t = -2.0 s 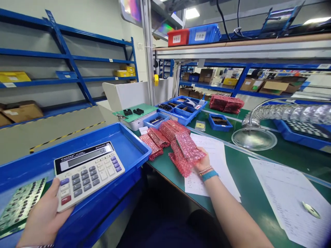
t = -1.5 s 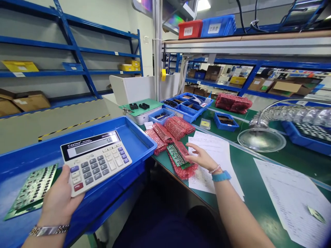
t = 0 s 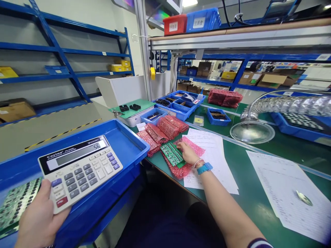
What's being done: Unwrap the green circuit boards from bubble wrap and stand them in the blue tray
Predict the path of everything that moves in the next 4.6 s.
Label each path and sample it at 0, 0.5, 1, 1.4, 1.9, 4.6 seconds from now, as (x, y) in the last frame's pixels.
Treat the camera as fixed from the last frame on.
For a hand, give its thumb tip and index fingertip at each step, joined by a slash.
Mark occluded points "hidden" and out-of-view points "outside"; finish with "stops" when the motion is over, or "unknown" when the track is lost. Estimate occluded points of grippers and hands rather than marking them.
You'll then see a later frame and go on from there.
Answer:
left hand: (54, 181)/(59, 173) (50, 182)/(61, 170) (44, 186)/(67, 173) (45, 186)/(67, 174) (47, 186)/(65, 174) (55, 178)/(64, 173)
right hand: (182, 150)/(177, 145) (188, 149)/(183, 148) (106, 219)/(83, 220) (77, 232)/(61, 227) (69, 237)/(62, 224) (177, 131)/(177, 125)

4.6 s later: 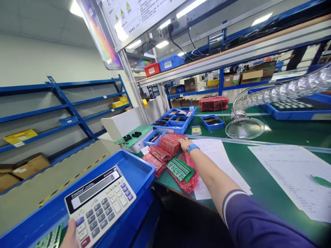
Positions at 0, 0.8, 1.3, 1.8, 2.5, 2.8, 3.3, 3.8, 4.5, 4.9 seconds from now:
white desktop calculator: (101, 205) (103, 207) (107, 201) (106, 202) (106, 203) (104, 205) (102, 205) (103, 207) (102, 208) (100, 209)
left hand: (77, 217)/(84, 212) (79, 220)/(85, 209) (79, 216)/(94, 205) unknown
right hand: (177, 146)/(177, 141) (162, 163)/(157, 159) (128, 177)/(107, 177) outside (142, 208)/(134, 200) outside outside/(81, 233) (122, 214)/(112, 205) (104, 247)/(100, 236) (105, 247)/(103, 236)

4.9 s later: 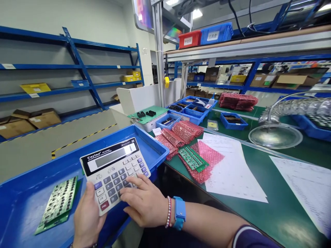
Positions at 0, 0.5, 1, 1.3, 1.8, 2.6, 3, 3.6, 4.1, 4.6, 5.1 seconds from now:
long green circuit board panel: (193, 158) (193, 158) (191, 158) (196, 151) (195, 154) (194, 158) stops
right hand: (125, 211)/(122, 200) (142, 187)/(138, 177) (191, 154)/(194, 153) (193, 148)/(193, 148) (175, 159)/(174, 154) (141, 191)/(132, 186) (145, 189)/(138, 182) (146, 190)/(143, 177) (146, 190)/(144, 177) (137, 190)/(132, 176) (136, 195)/(130, 184)

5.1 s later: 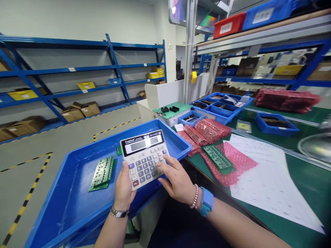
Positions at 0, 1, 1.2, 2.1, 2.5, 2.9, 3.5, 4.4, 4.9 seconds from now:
white desktop calculator: (145, 158) (144, 159) (145, 160) (148, 159) (149, 159) (149, 159) (148, 159) (127, 154) (126, 153)
left hand: (126, 162)/(136, 157) (125, 161)/(134, 155) (125, 161)/(134, 155) (127, 162)/(137, 156) (126, 162)/(136, 157) (126, 162)/(135, 156) (126, 162)/(134, 156) (114, 162)/(121, 153) (109, 165)/(120, 153)
right hand: (162, 180)/(158, 169) (226, 155)/(220, 148) (228, 158)/(222, 154) (160, 179)/(150, 171) (150, 180)/(139, 174) (174, 177)/(165, 171) (169, 196)/(162, 191) (161, 212)/(155, 204) (165, 220)/(159, 212)

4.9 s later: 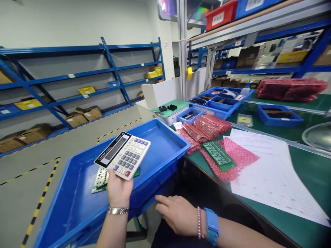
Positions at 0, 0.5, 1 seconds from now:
white desktop calculator: (123, 155) (126, 158) (152, 159)
left hand: (108, 168)/(117, 155) (116, 162)/(121, 153) (131, 166)/(142, 160)
right hand: (164, 218)/(158, 211) (173, 234)/(172, 225) (189, 178)/(184, 169)

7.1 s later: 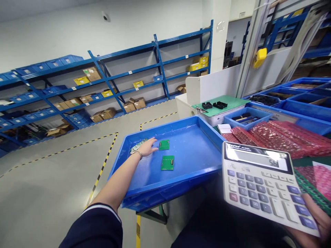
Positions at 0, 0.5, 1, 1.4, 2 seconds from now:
white desktop calculator: hidden hidden hidden (255, 181) outside
small square green circuit board: (168, 163) (168, 163) (169, 161) (172, 141) (194, 142)
left hand: (157, 148)/(157, 140) (164, 146)/(162, 141) (170, 168)/(173, 158) (178, 144)/(175, 137) (247, 185)/(255, 177)

